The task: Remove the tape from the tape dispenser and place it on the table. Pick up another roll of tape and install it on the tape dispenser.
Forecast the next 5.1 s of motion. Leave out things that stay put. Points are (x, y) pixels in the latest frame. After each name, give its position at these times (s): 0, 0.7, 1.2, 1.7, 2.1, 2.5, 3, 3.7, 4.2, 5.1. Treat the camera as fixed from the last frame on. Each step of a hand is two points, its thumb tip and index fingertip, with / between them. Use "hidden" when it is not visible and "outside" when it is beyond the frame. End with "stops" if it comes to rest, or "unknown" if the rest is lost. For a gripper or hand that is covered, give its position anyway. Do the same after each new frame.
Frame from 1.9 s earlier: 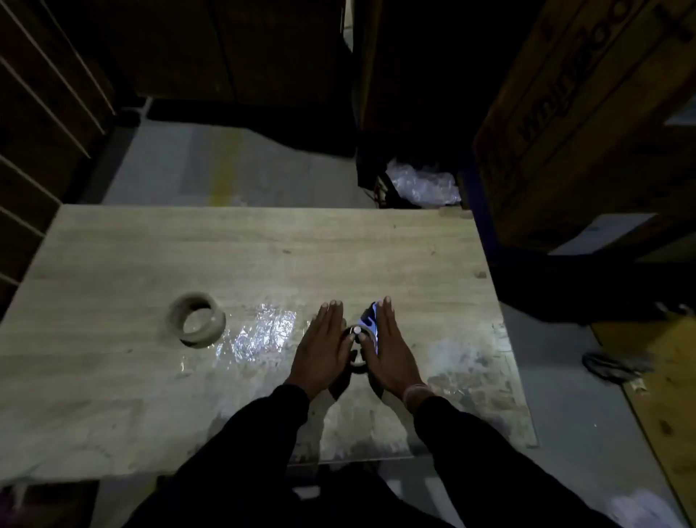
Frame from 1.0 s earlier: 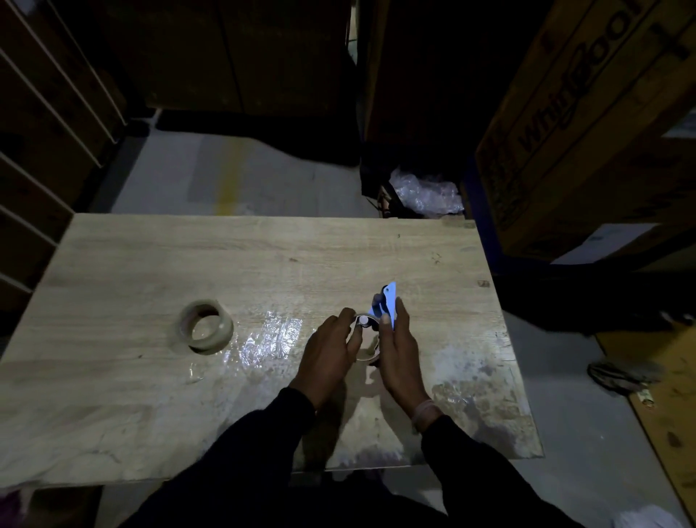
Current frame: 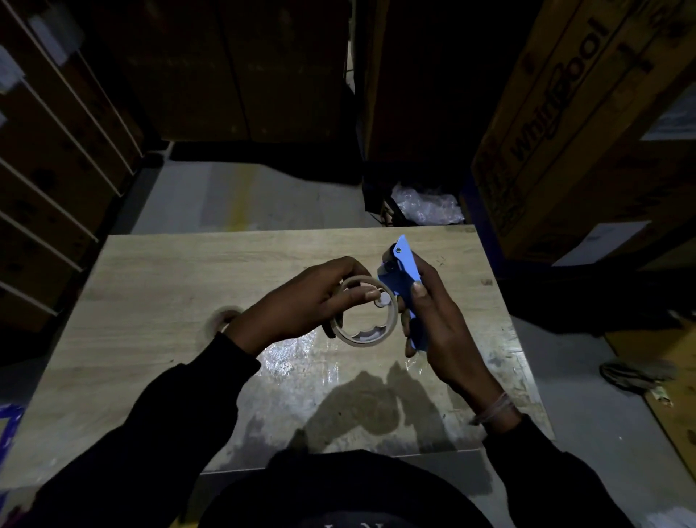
blue tape dispenser: (399, 288) (410, 285) (441, 300) (445, 307) (423, 296) (335, 289) (280, 301) (272, 295) (249, 288) (221, 290)
nearly empty brown tape roll: (363, 311) (378, 301) (360, 256) (352, 278) stops
full clear tape roll: (225, 323) (225, 323) (225, 323) (225, 323) (225, 323) (225, 323) (231, 331) (202, 308) (201, 307) (191, 296)
left hand: (374, 287)/(370, 287) (391, 270)/(394, 270) (346, 240)/(346, 263) (341, 277)/(336, 283) (338, 274)/(336, 293) (266, 302)/(267, 297) (214, 322)/(216, 317) (179, 292)/(187, 307) (182, 283)/(187, 305) (163, 277)/(182, 296)
right hand: (415, 283)/(405, 249) (421, 283)/(422, 252) (456, 295)/(457, 273) (460, 305)/(455, 286) (437, 295)/(433, 274) (348, 286)/(350, 265) (289, 298)/(296, 275) (278, 292)/(290, 268) (250, 287)/(271, 263) (220, 293)/(249, 260)

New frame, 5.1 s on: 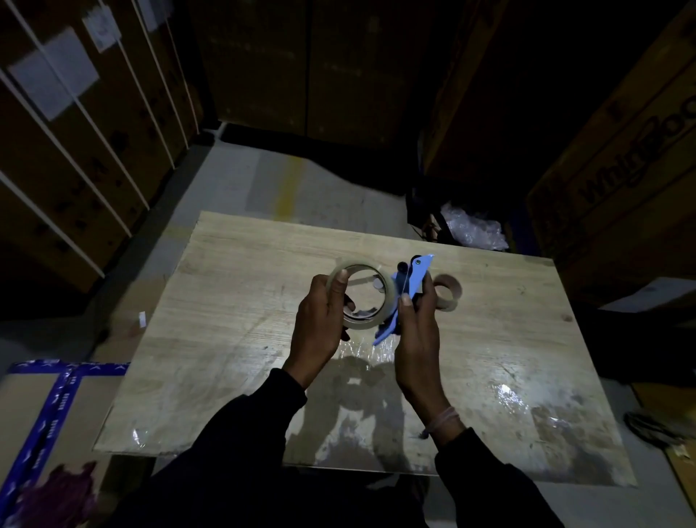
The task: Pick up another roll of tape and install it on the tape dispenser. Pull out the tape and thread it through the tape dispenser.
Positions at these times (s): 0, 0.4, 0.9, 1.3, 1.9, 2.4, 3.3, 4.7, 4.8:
blue tape dispenser: (399, 294) (393, 294) (354, 337) (354, 380) (358, 383) (350, 411) (353, 383) (352, 371) (351, 357)
full clear tape roll: (362, 294) (360, 286) (345, 298) (359, 324) (361, 334) (363, 356) (355, 335) (352, 334) (349, 326)
left hand: (342, 271)/(342, 291) (335, 263)/(351, 273) (316, 259)/(354, 269) (357, 278)/(380, 290) (353, 288)/(379, 306) (360, 311)/(378, 321) (337, 297)/(365, 309) (328, 301)/(357, 318) (324, 301)/(355, 317)
right hand: (406, 297)/(420, 267) (384, 298)/(423, 263) (392, 341)/(387, 296) (374, 286)/(370, 279) (374, 282)/(375, 291) (379, 285)/(377, 299) (388, 266)/(389, 280) (391, 262)/(390, 275) (384, 271)/(384, 283)

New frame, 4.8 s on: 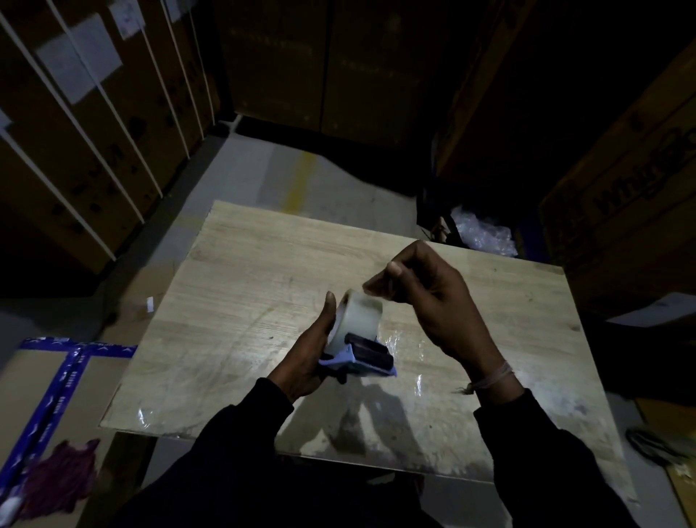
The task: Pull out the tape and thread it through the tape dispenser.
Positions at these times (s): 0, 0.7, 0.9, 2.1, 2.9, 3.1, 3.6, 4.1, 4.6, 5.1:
blue tape dispenser: (357, 351) (353, 360) (349, 371) (348, 332) (350, 309) (351, 307) (355, 300) (343, 292) (338, 284) (342, 285)
full clear tape roll: (356, 320) (354, 323) (352, 328) (343, 299) (350, 274) (352, 270) (358, 262) (343, 252) (333, 245) (337, 243)
left hand: (333, 294)/(362, 312) (337, 291)/(365, 308) (338, 292)/(362, 310) (325, 290)/(353, 312) (328, 271)/(351, 296) (331, 266)/(350, 296) (338, 268)/(361, 297) (331, 268)/(346, 289) (316, 256)/(342, 278) (313, 248)/(339, 270)
right hand: (396, 266)/(395, 278) (399, 266)/(397, 280) (400, 269)/(396, 278) (380, 271)/(384, 278) (395, 292)/(385, 292) (405, 294)/(390, 292) (400, 281)/(397, 286) (378, 266)/(410, 271) (345, 254)/(368, 252) (346, 255)/(384, 245)

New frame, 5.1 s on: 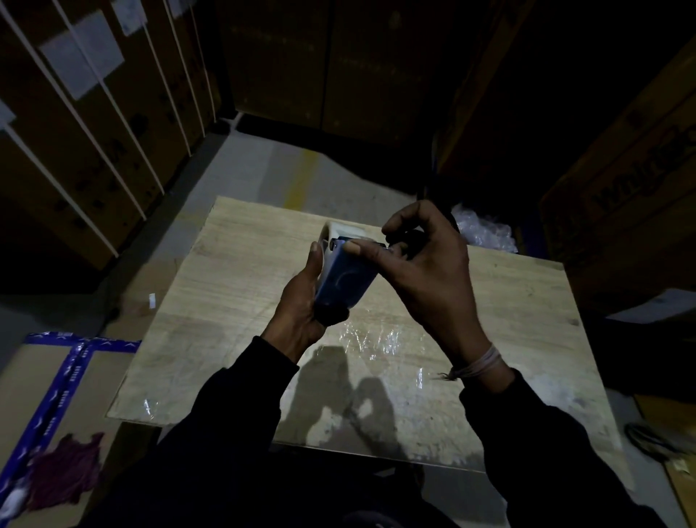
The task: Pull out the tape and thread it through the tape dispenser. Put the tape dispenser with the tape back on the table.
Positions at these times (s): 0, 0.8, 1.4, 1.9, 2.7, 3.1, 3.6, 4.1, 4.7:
blue tape dispenser: (346, 277) (345, 277) (350, 276) (388, 270) (425, 262) (423, 265) (432, 271) (442, 268) (435, 278)
full clear tape roll: (340, 235) (337, 238) (340, 236) (343, 258) (385, 274) (387, 285) (400, 296) (412, 299) (408, 309)
left hand: (317, 239)/(342, 262) (310, 243)/(340, 260) (312, 241)/(343, 264) (318, 252)/(352, 260) (401, 293)/(394, 297) (388, 242)/(384, 264) (391, 258)/(388, 281) (408, 269)/(401, 276) (417, 275)/(430, 237)
right hand: (351, 243)/(389, 234) (359, 250)/(396, 227) (369, 256)/(403, 232) (367, 260)/(441, 223) (414, 250)/(456, 212) (416, 260)/(442, 220) (442, 271)/(457, 234) (461, 268)/(465, 233) (448, 276)/(448, 244)

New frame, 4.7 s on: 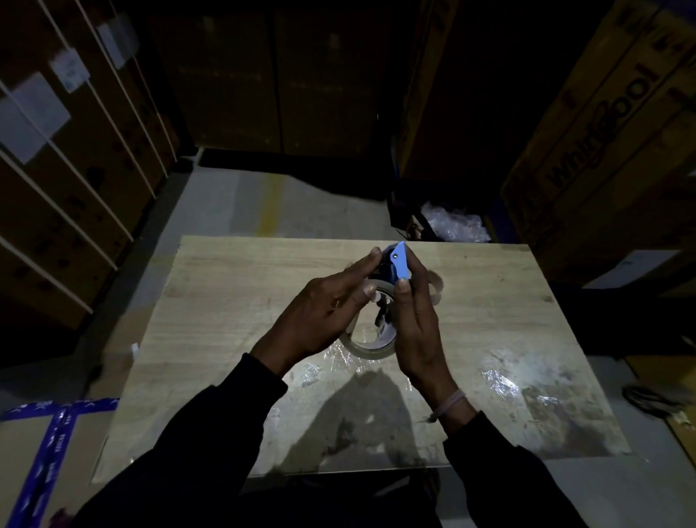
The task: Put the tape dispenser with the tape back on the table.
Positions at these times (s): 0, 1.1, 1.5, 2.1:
blue tape dispenser: (391, 284) (415, 336) (404, 354) (401, 355)
full clear tape roll: (370, 319) (405, 358) (395, 374) (391, 375)
left hand: (371, 285)/(378, 246) (392, 340)/(381, 360) (382, 356)/(375, 369) (383, 356)/(378, 369)
right hand: (402, 280)/(399, 249) (427, 327)/(414, 323) (413, 347)/(403, 342) (408, 348)/(404, 335)

